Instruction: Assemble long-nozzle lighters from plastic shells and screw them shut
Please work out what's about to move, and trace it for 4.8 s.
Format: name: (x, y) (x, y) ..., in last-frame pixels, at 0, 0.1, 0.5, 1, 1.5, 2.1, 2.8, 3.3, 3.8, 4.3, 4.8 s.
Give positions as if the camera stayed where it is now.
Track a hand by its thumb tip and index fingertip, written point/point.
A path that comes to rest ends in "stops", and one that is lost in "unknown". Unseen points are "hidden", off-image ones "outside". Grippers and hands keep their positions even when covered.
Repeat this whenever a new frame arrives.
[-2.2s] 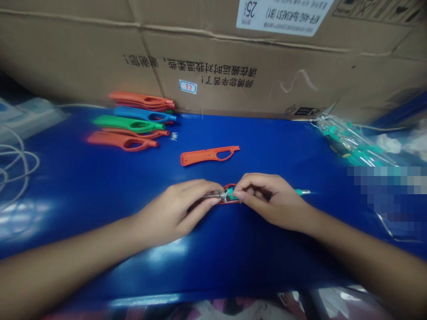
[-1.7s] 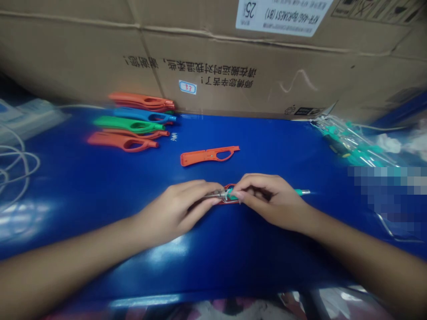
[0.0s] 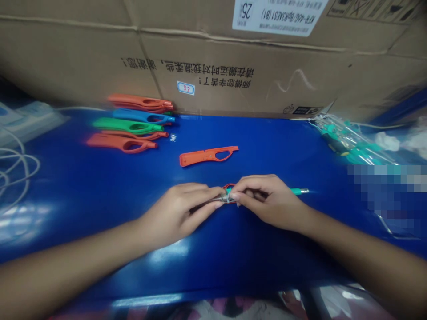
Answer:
orange lighter shell, base half: (223, 201) (224, 201) (225, 201) (224, 201) (218, 202) (210, 201) (209, 201) (208, 201) (209, 201) stops
left hand: (219, 206)/(230, 196) (218, 205)/(229, 195) (219, 204)/(227, 195) (218, 205)/(228, 196) (209, 207)/(220, 199) (202, 205)/(208, 204) stops
right hand: (232, 196)/(231, 203) (232, 195)/(231, 202) (234, 190)/(233, 197) (232, 193)/(234, 201) (237, 188)/(232, 188) (239, 191)/(233, 190) (233, 210)/(217, 196) (237, 210)/(218, 191) (244, 212)/(228, 194) (237, 199)/(237, 200) (240, 201)/(241, 204)

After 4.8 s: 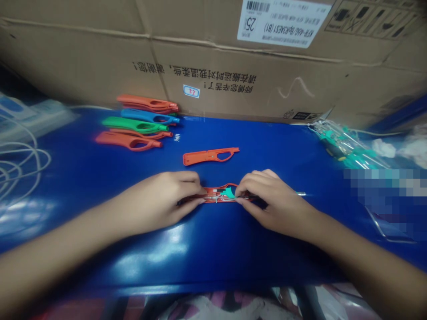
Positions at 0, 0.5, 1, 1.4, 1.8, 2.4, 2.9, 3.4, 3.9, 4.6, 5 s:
orange lighter shell, cover half: (210, 156) (210, 156) (210, 156) (210, 156) (210, 156) (210, 156) (214, 159) (223, 182) (218, 190) stops
left hand: (204, 201)/(210, 200) (203, 201)/(210, 198) (212, 211)/(231, 199) (213, 210)/(230, 200) (213, 211)/(230, 201) (195, 163)/(199, 147) (194, 163)/(198, 161) (202, 175)/(209, 175) (208, 200)/(216, 189) (203, 202)/(207, 194) (204, 201)/(207, 192)
right hand: (239, 199)/(240, 202) (245, 197)/(247, 204) (249, 195)/(247, 200) (244, 199)/(244, 205) (245, 198)/(244, 205) (246, 189)/(244, 195) (252, 178)/(244, 168) (247, 191)/(235, 168) (236, 202)/(230, 183) (233, 203)/(225, 184) (235, 200)/(226, 183)

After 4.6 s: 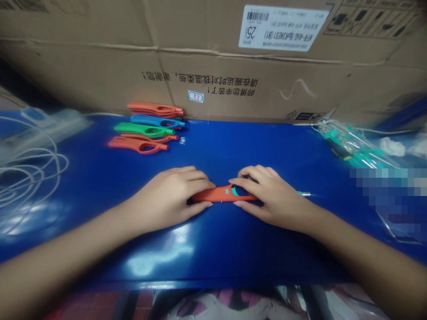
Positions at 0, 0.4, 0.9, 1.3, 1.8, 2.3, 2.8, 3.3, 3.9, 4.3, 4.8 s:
orange lighter shell, base half: (220, 200) (220, 197) (224, 198) (225, 191) (231, 181) (226, 198) (227, 204) (225, 197) (222, 197) (207, 172) (208, 172)
lighter mechanism with long metal nozzle: (236, 192) (235, 189) (305, 187) (308, 187) (316, 179) (310, 185) (306, 191) (239, 191) (232, 192) (239, 164) (242, 165)
orange lighter shell, cover half: (220, 193) (220, 192) (224, 192) (225, 187) (230, 176) (226, 192) (227, 199) (225, 193) (222, 192) (207, 168) (208, 168)
left hand: (208, 202)/(212, 194) (210, 201)/(213, 192) (215, 203)/(219, 196) (214, 195)/(218, 189) (212, 185)/(212, 182) (222, 208)/(230, 189) (221, 212)/(223, 201) (214, 205)/(220, 193) (214, 201)/(221, 194) (197, 177)/(203, 168) (198, 179)/(205, 169)
right hand: (238, 202)/(229, 184) (239, 200)/(230, 184) (242, 200)/(240, 196) (245, 192)/(249, 190) (252, 182)/(255, 182) (243, 201)/(233, 184) (241, 207)/(232, 195) (251, 195)/(252, 193) (249, 192)/(256, 195) (266, 167)/(268, 156) (269, 165)/(267, 163)

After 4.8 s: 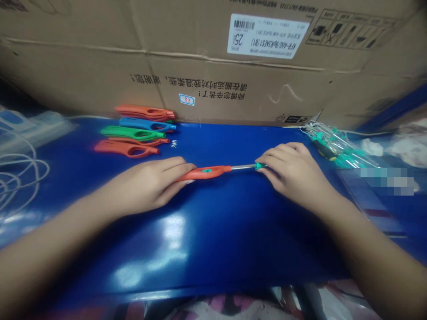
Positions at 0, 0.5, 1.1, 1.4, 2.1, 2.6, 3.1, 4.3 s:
orange lighter shell, base half: (199, 176) (207, 191) (213, 207) (210, 206) (213, 187) (214, 195) (214, 185) (217, 187)
lighter mechanism with long metal nozzle: (233, 168) (242, 183) (244, 197) (241, 198) (247, 178) (248, 185) (246, 178) (248, 180)
orange lighter shell, cover half: (199, 172) (207, 187) (213, 203) (210, 201) (213, 182) (214, 191) (214, 181) (217, 183)
black and yellow screwdriver: (325, 151) (325, 151) (325, 151) (325, 151) (325, 151) (325, 151) (325, 151) (312, 125)
left hand: (188, 183)/(196, 173) (205, 200)/(210, 197) (207, 214)/(212, 211) (210, 209)/(202, 217) (202, 195)/(190, 191) (207, 204)/(190, 201) (202, 190)/(205, 177) (201, 193)/(207, 177)
right hand: (259, 167)/(257, 165) (242, 190)/(238, 185) (241, 201)/(242, 206) (240, 200)/(241, 204) (248, 181)/(247, 179) (249, 186)/(243, 183) (245, 187)/(242, 179) (309, 120)/(301, 124)

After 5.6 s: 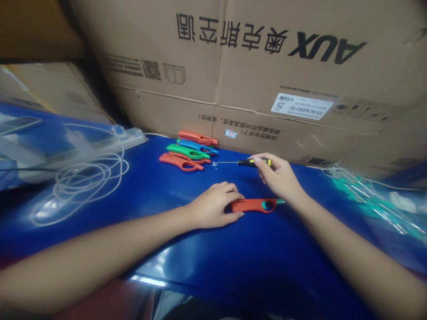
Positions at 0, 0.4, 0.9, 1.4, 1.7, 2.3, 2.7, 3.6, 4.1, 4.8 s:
orange lighter shell, base half: (252, 208) (255, 210) (264, 212) (265, 210) (265, 210) (263, 211) stops
lighter mechanism with long metal nozzle: (278, 202) (281, 205) (290, 209) (278, 209) (278, 208) (290, 208) (290, 208) (289, 208) (290, 208) (278, 211)
orange lighter shell, cover half: (252, 204) (255, 206) (264, 209) (265, 207) (265, 207) (263, 208) stops
black and yellow screwdriver: (248, 163) (290, 171) (288, 188) (285, 192) (285, 192) (293, 187) (294, 195) (292, 196) (294, 200) (305, 202)
small silver screw: (215, 164) (247, 178) (252, 196) (250, 200) (249, 201) (247, 202) (249, 206) (249, 207) (251, 209) (264, 219)
left hand: (243, 215)/(247, 203) (245, 218)/(248, 203) (252, 208)/(252, 208) (254, 198)/(254, 204) (255, 199)/(253, 202) (248, 204)/(246, 204) (248, 210)/(247, 210) (248, 210)/(247, 212) (249, 211)/(248, 213) (256, 227)/(259, 209)
right hand: (254, 157)/(249, 160) (308, 156)/(297, 167) (307, 170)/(293, 181) (304, 174)/(291, 183) (304, 175)/(291, 183) (305, 178)/(300, 180) (301, 190)/(299, 186) (300, 191)/(296, 187) (301, 195)/(301, 191) (304, 201)/(325, 178)

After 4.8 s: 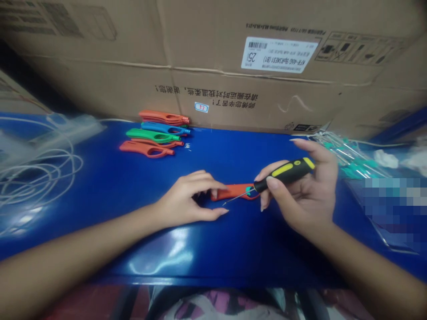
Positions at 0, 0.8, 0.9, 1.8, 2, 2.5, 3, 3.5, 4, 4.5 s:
orange lighter shell, base half: (233, 194) (261, 200) (259, 199) (256, 201) (256, 202) (260, 201) stops
lighter mechanism with long metal nozzle: (250, 190) (278, 196) (277, 196) hidden hidden hidden (277, 196) stops
orange lighter shell, cover half: (233, 190) (261, 196) (259, 196) (256, 198) (256, 198) (260, 197) stops
black and yellow screwdriver: (272, 179) (296, 170) (291, 174) (279, 176) (277, 177) (275, 174) (267, 167) (274, 174) (271, 176) (270, 173)
small silver screw: (224, 204) (255, 200) (252, 199) (247, 198) (246, 199) (245, 200) hidden hidden hidden hidden
left hand: (226, 211)/(230, 191) (249, 211)/(252, 192) (249, 213)/(252, 194) (246, 210)/(254, 196) (247, 210)/(255, 196) (247, 211)/(255, 196) (248, 213)/(256, 200) stops
right hand: (268, 178)/(295, 146) (280, 167)/(314, 134) (277, 170)/(311, 139) (265, 180)/(291, 151) (261, 180)/(290, 152) (260, 179)/(278, 145) (277, 170)/(263, 139) (265, 181)/(268, 151) (275, 178)/(268, 142) (275, 169)/(270, 143)

